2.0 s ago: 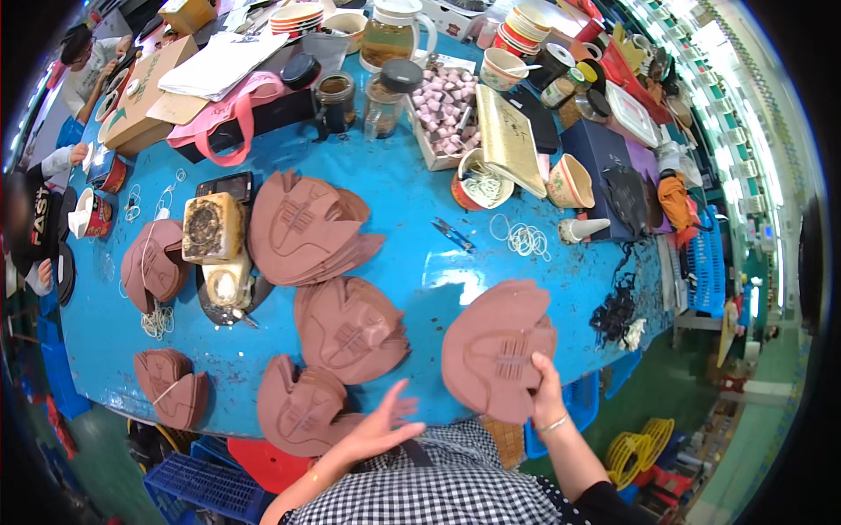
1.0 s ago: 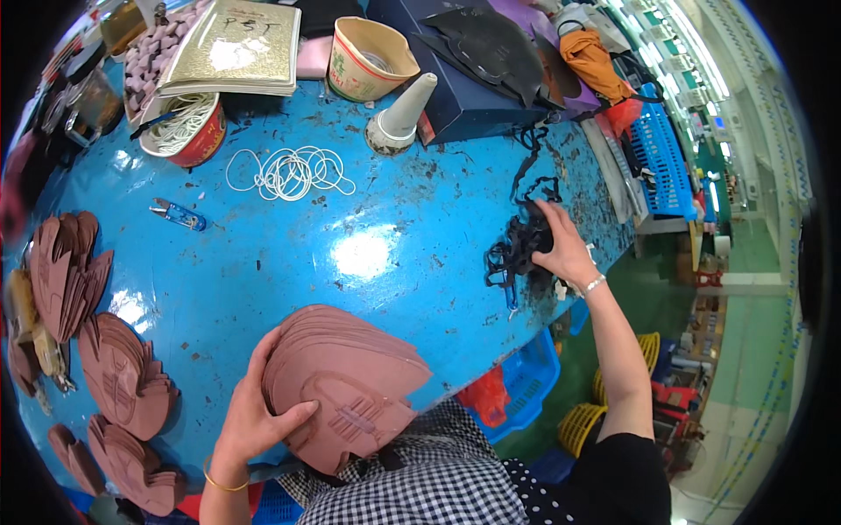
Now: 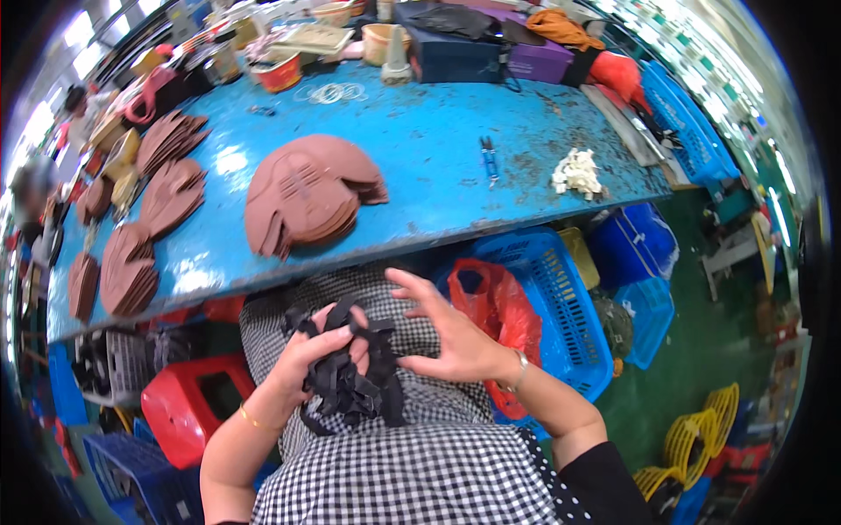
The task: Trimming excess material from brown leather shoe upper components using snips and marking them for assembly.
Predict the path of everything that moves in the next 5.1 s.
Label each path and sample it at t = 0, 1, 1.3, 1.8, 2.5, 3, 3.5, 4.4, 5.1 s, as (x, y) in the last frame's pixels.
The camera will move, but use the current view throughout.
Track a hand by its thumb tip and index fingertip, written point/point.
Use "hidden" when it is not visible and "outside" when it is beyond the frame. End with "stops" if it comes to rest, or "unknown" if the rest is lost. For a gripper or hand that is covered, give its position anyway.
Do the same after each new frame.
long black fabric tape: (348, 367) (314, 361) (379, 307) (345, 350) (298, 268) (234, 185) (315, 196) stops
blue-handled thread snips: (489, 161) (489, 161) (489, 161) (489, 161) (489, 161) (476, 153) (442, 153) (365, 174) (373, 170)
left hand: (348, 332)/(360, 327) (320, 365)/(316, 338) (371, 362)/(354, 270) (290, 391)/(298, 415) (285, 262)/(283, 254) (239, 184)/(234, 188) (303, 188)/(308, 192) stops
right hand: (406, 358)/(395, 277) (757, 92)/(744, 77) (434, 267)/(434, 257) (425, 303)/(429, 309) (448, 169)/(454, 179) (464, 154)/(473, 154) (433, 153)/(437, 154) (357, 177)/(352, 166) (358, 177)/(356, 169)

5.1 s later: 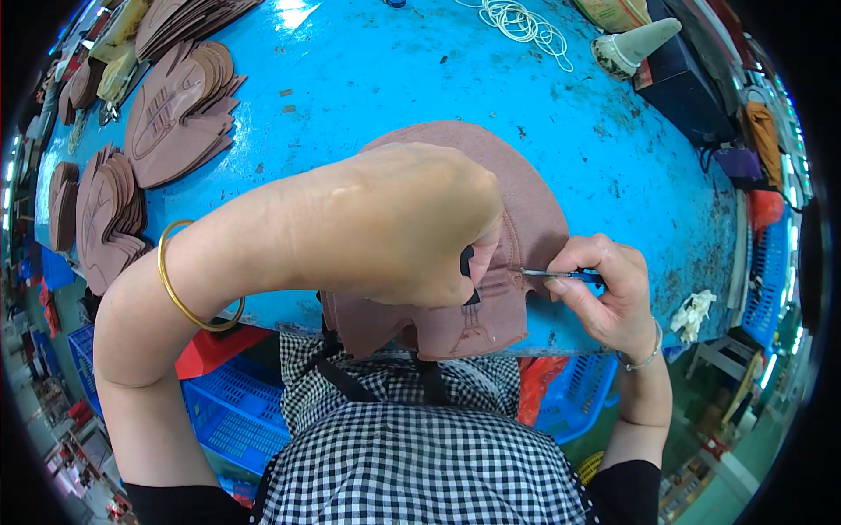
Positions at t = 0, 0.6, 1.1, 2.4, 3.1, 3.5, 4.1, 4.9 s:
long black fabric tape: (468, 276) (463, 252) (456, 243) (366, 122) (501, 273) hidden hidden (330, 286)
blue-handled thread snips: (568, 276) (501, 292) (517, 259) (424, 315) (601, 309) (662, 303) (596, 206) (621, 222)
brown leather shoe upper: (486, 269) (486, 269) (486, 269) (486, 269) (575, 246) (628, 255) (590, 274) (598, 222)
left hand: (452, 276)/(451, 263) (440, 233)/(437, 211) (430, 230)/(427, 214) (412, 146)/(409, 139) (483, 286)/(488, 274) (520, 269)/(548, 254) (531, 369)/(538, 358) (392, 331)/(375, 282)
right hand: (547, 286)/(554, 274) (529, 287)/(537, 279) (514, 270)/(532, 247) (454, 314)/(452, 268) (623, 285)/(582, 248) (640, 293)/(636, 266) (609, 222)/(611, 200) (619, 232)/(612, 220)

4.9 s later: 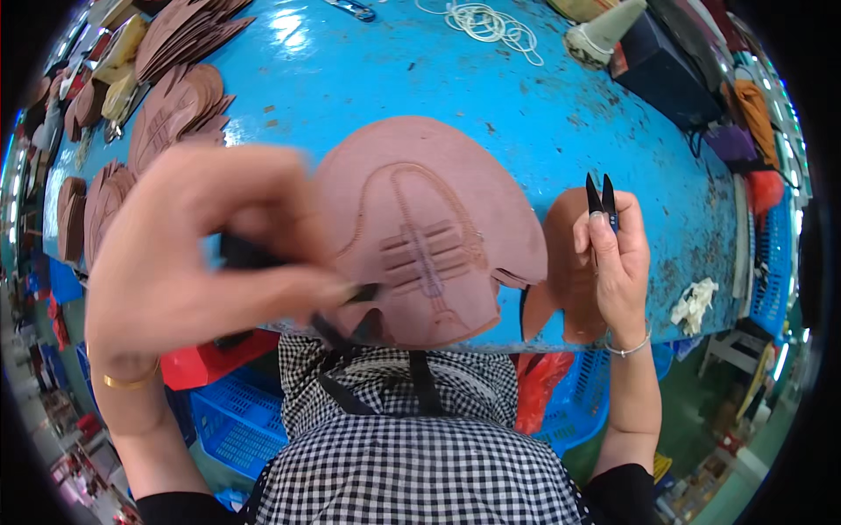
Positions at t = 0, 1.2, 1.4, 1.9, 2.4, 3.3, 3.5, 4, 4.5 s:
long black fabric tape: (282, 269) (415, 248) (426, 287) (426, 244) (420, 247) (429, 270) (407, 269) (417, 249) (422, 243)
blue-handled thread snips: (602, 207) (464, 282) (460, 297) (465, 260) (500, 254) (494, 221) (493, 222) (501, 225) (479, 282)
left hand: (339, 311)/(325, 266) (405, 263)/(395, 239) (399, 280)/(405, 257) (398, 229)/(401, 208) (398, 242)/(405, 214) (396, 259)/(404, 251) (399, 272)/(403, 258) (413, 255)/(419, 243) (411, 248)/(417, 237)
right hand: (598, 217)/(591, 206) (508, 273)/(510, 270) (502, 282)/(506, 279) (501, 260)/(501, 253) (492, 258)/(496, 235) (463, 235)/(486, 208) (465, 232)/(487, 211) (482, 228)/(502, 200) (499, 292)/(503, 271)

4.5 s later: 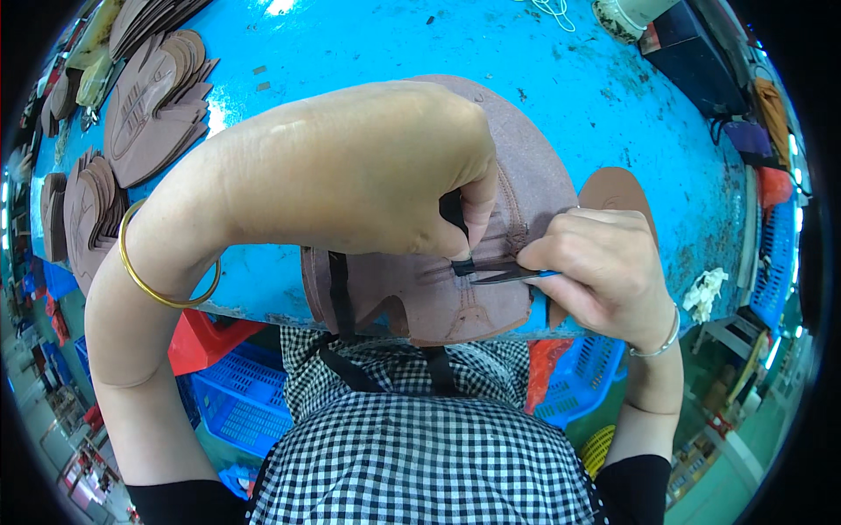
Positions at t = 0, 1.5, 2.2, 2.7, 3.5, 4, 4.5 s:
long black fabric tape: (455, 230) (399, 126) (302, 175) (455, 214) (453, 204) (446, 184) (372, 56)
blue-handled thread snips: (515, 273) (460, 280) (629, 253) (684, 243) (496, 247) (509, 205) (392, 291)
brown leather shoe upper: (447, 260) (447, 260) (634, 233) (611, 249) stops
left hand: (442, 236)/(448, 221) (424, 155)/(427, 131) (361, 195)/(324, 162) (444, 243)/(447, 235) (428, 189)/(423, 164) (424, 183)/(441, 158) (411, 72)/(415, 60)
right hand: (535, 285)/(543, 264) (492, 273)/(483, 227) (685, 271)/(665, 239) (675, 249)/(674, 233) (530, 251)/(537, 243) (501, 229)/(527, 194) (455, 291)/(452, 257)

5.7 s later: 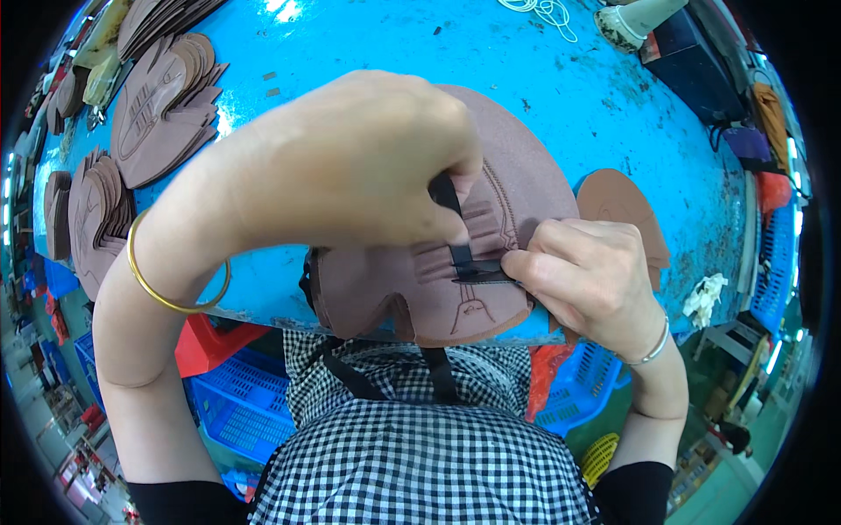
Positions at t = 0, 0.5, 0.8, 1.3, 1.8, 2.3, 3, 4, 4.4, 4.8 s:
long black fabric tape: (449, 210) (441, 186) (442, 185) (382, 44) hidden hidden hidden (229, 384) (540, 356) (578, 399)
blue-handled thread snips: (489, 272) (516, 224) (507, 207) (378, 292) hidden hidden (669, 205) (702, 217) (754, 263) (743, 282)
brown leather shoe upper: (447, 243) (447, 243) (447, 243) (447, 243) (661, 259) (622, 268) (629, 262) (633, 260) (682, 322) (685, 359)
left hand: (439, 209)/(432, 181) (424, 194)/(420, 178) (409, 195)/(426, 169) (413, 60)/(389, 71) (516, 419)/(491, 385) (548, 409)/(553, 402) (546, 360)/(545, 362) (184, 438)/(163, 402) (556, 440)/(569, 307) (608, 432)/(623, 399)
right hand: (535, 280)/(543, 277) (525, 233)/(528, 215) (505, 227)/(525, 194) (454, 280)/(455, 242) (692, 299)/(678, 267) (674, 287)/(664, 273) (655, 217)/(662, 197) (688, 210)/(686, 221) (753, 276)/(723, 254) (740, 291)/(712, 276)

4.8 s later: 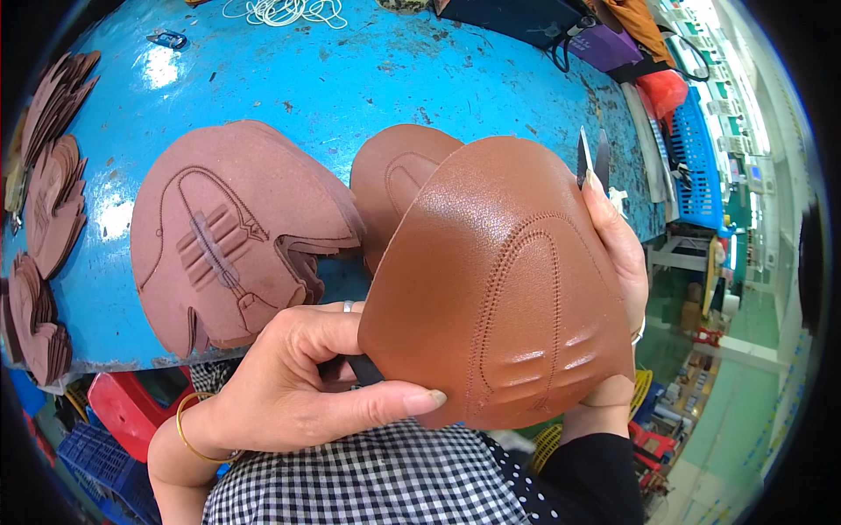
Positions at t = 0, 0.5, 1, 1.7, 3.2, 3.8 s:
long black fabric tape: (357, 370) (344, 366) (128, 347) (76, 293) (231, 240) (231, 252)
blue-handled thread snips: (593, 164) (602, 177) (501, 151) (469, 200) (313, 260) (305, 244)
brown leather shoe upper: (502, 286) (495, 292) (438, 226) (426, 230) (335, 174) (335, 174)
left hand: (425, 405)/(439, 360) (410, 390)/(424, 358) (123, 353)/(113, 319) (49, 262)/(41, 260) (219, 253)/(219, 245) (221, 260)/(226, 249)
right hand: (596, 177)/(539, 176) (594, 192)/(542, 182) (481, 154)/(495, 156) (456, 213)/(463, 182) (330, 254)/(323, 235) (315, 254)/(310, 238)

